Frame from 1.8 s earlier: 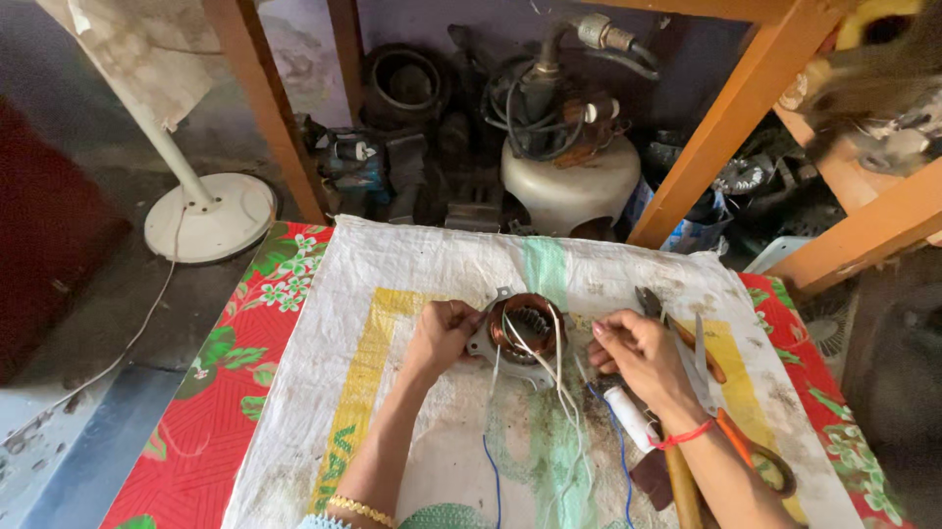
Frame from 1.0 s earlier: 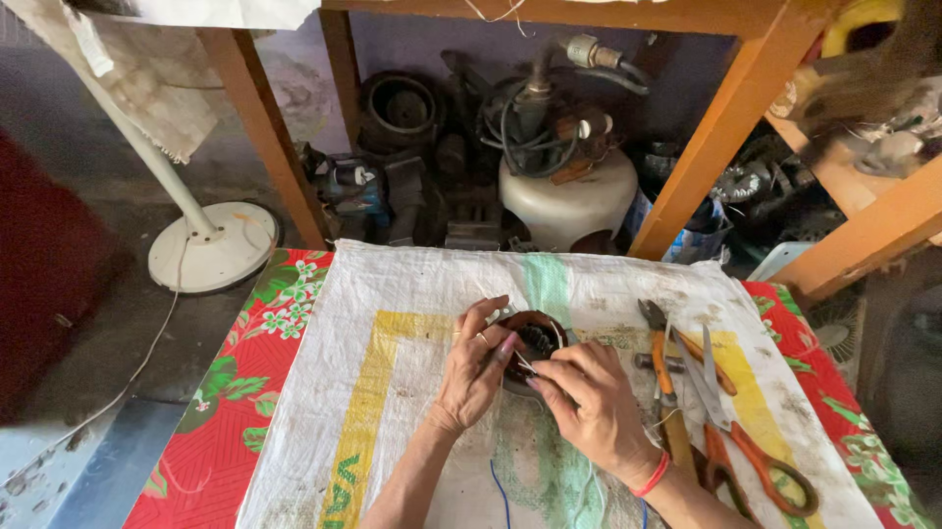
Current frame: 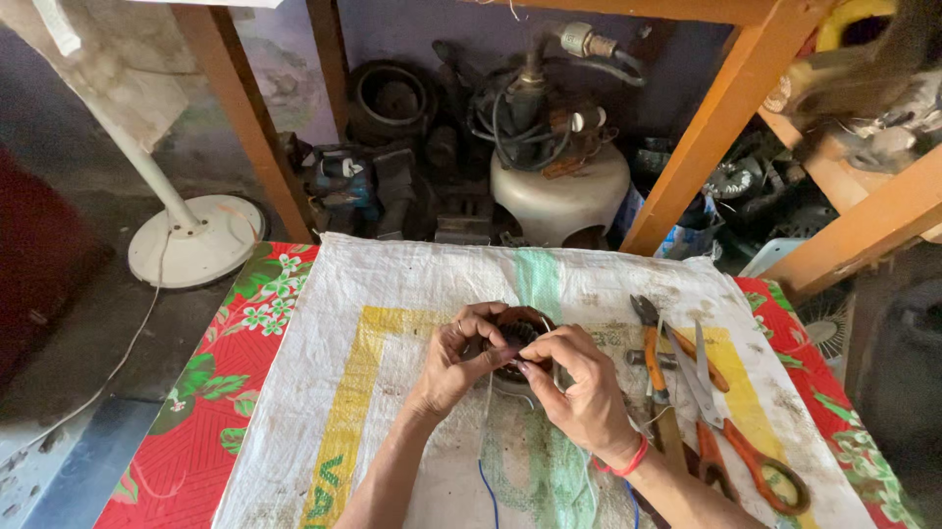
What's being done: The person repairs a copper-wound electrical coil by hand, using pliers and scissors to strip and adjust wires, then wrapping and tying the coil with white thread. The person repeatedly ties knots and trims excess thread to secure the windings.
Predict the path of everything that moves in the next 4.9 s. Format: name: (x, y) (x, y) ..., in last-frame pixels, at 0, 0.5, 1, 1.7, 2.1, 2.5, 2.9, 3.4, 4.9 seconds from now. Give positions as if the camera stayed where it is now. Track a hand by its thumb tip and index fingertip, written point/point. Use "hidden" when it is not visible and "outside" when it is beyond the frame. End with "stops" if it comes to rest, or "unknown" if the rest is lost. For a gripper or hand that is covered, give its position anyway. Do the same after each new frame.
left hand: (511, 356)/(501, 349) (516, 361)/(500, 353) (514, 360)/(497, 354) (534, 385)/(499, 345) (534, 378)/(498, 348) (536, 377)/(499, 345) (538, 376)/(499, 345) (538, 373)/(498, 348) (549, 395)/(550, 359)
right hand: (527, 366)/(530, 356) (532, 369)/(538, 362) (567, 377)/(559, 351) (553, 379)/(548, 356) (551, 370)/(544, 353) (550, 400)/(540, 353) (558, 389)/(545, 345) (558, 376)/(552, 341) (577, 370)/(579, 350)

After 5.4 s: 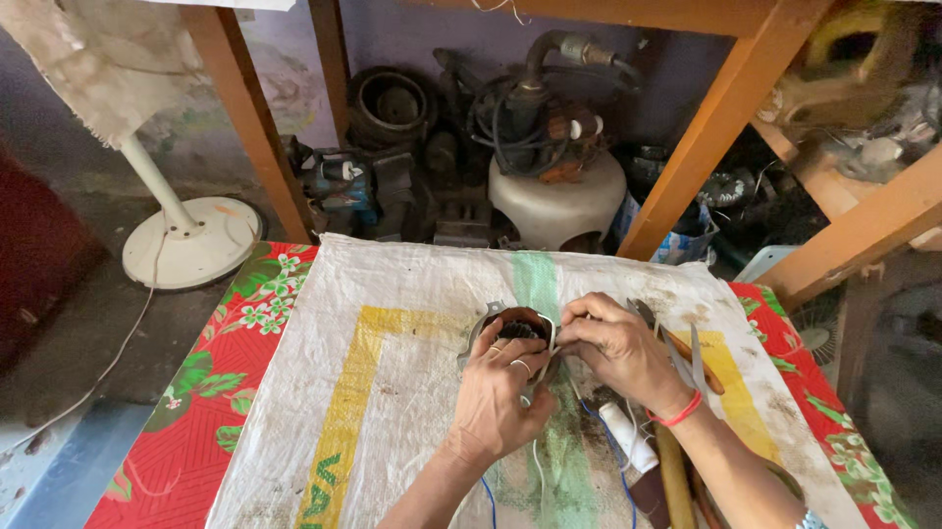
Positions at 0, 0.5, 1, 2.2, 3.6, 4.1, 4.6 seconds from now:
left hand: (540, 393)/(546, 359) (530, 388)/(545, 358) (563, 390)/(551, 359) (452, 304)/(466, 304) (477, 448)/(483, 441) (493, 432)/(497, 426) (491, 432)/(497, 422)
right hand: (570, 351)/(562, 339) (565, 348)/(554, 322) (569, 350)/(549, 328) (584, 388)/(595, 343) (592, 380)/(575, 388) (519, 462)/(552, 456) (511, 490)/(543, 475)

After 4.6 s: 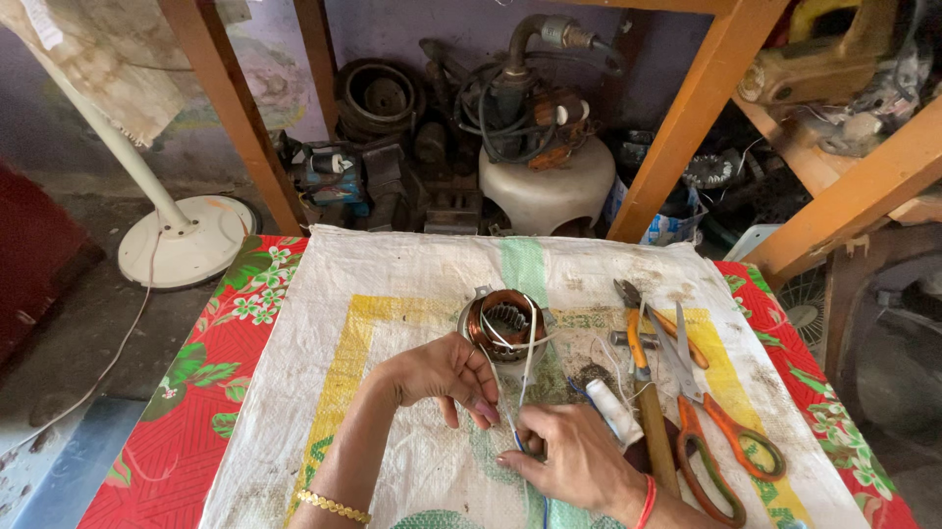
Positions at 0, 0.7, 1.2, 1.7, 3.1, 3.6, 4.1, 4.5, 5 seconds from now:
left hand: (483, 409)/(489, 400) (493, 421)/(477, 403) (496, 411)/(478, 395) (489, 372)/(475, 355) (508, 363)/(520, 339) (518, 356)/(523, 342) (515, 351)/(521, 342) stops
right hand: (504, 463)/(534, 448) (525, 431)/(553, 432) (535, 414)/(553, 422) (541, 404)/(547, 406) (554, 349)/(552, 341) (552, 348)/(554, 330) (529, 379)/(549, 359) (572, 368)/(581, 348) (600, 364)/(603, 347)

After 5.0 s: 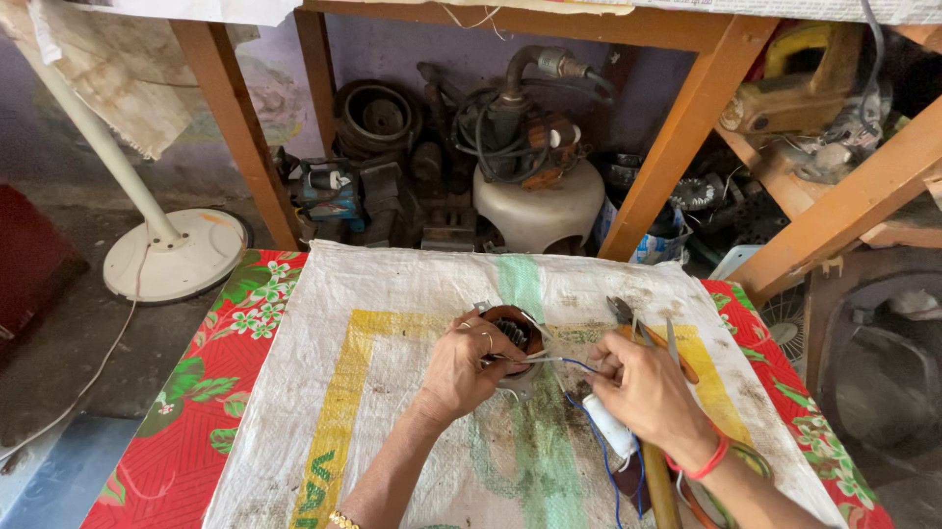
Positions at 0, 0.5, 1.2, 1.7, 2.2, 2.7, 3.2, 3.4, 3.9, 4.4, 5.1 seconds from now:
right hand: (594, 381)/(597, 365) (614, 353)/(593, 338) (584, 360)/(589, 350) (578, 312)/(580, 305) (538, 265)/(559, 244) (498, 289)/(529, 305) (535, 275)/(541, 282) (567, 288)/(572, 288) (562, 373)/(553, 358) (551, 381)/(532, 365) (531, 373)/(533, 359)

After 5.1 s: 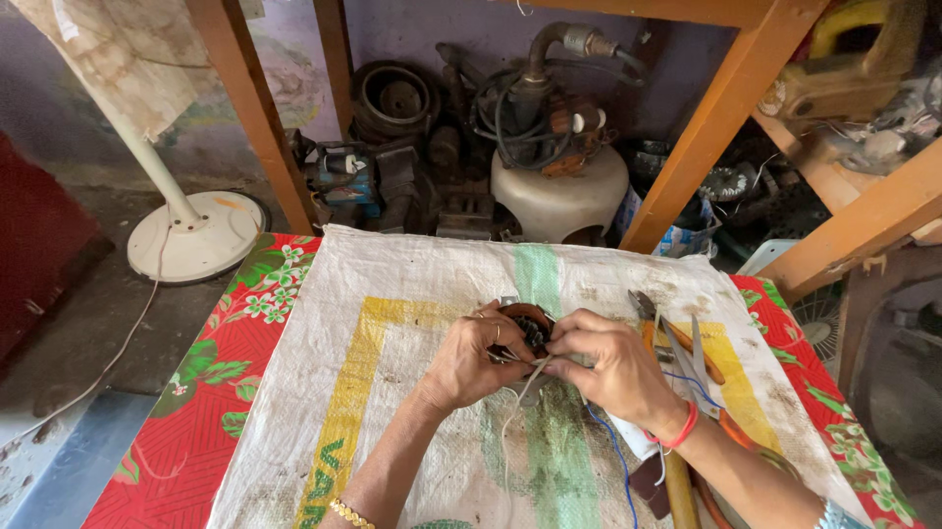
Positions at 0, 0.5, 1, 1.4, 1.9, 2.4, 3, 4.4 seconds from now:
left hand: (528, 370)/(524, 361) (526, 369)/(526, 359) (543, 382)/(529, 357) (540, 376)/(539, 358) (539, 372)/(538, 362) (533, 369)/(539, 363) (538, 366)/(534, 363) (530, 359)/(540, 357)
right hand: (549, 370)/(551, 355) (543, 365)/(545, 352) (557, 374)/(544, 351) (547, 368)/(544, 350) (543, 377)/(557, 319) (555, 365)/(553, 325) (584, 329)/(575, 330) (604, 326)/(586, 327)

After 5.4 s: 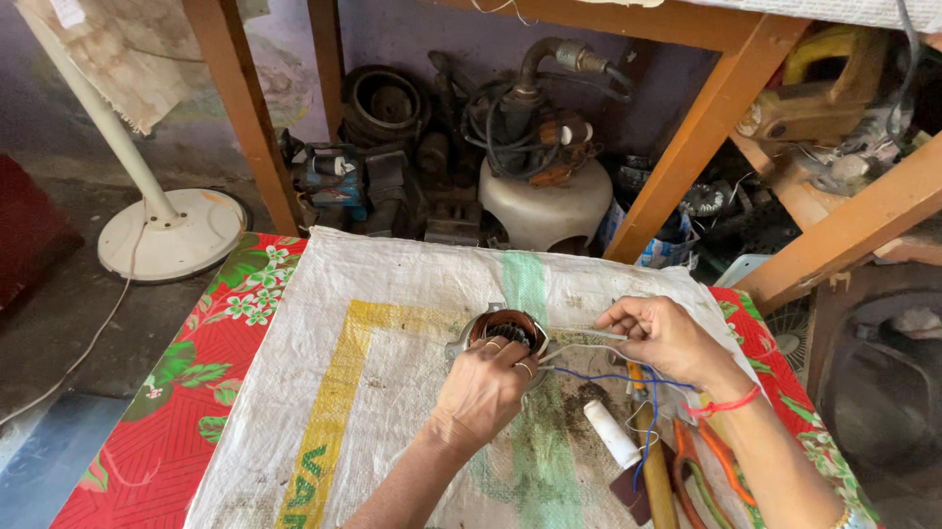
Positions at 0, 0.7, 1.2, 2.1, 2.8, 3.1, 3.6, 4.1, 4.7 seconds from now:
left hand: (518, 369)/(525, 368) (515, 364)/(523, 365) (512, 367)/(526, 366) (514, 377)/(523, 369) (528, 374)/(530, 361) (521, 370)/(524, 360) (515, 369)/(515, 361) (527, 390)/(520, 363) (503, 374)/(518, 373)
right hand: (615, 348)/(608, 337) (621, 355)/(606, 339) (622, 331)/(599, 303) (545, 401)/(542, 387) (553, 380)/(544, 366) (545, 379)/(541, 368) (547, 375)/(534, 369) (545, 374)/(533, 363) (552, 380)/(533, 359)

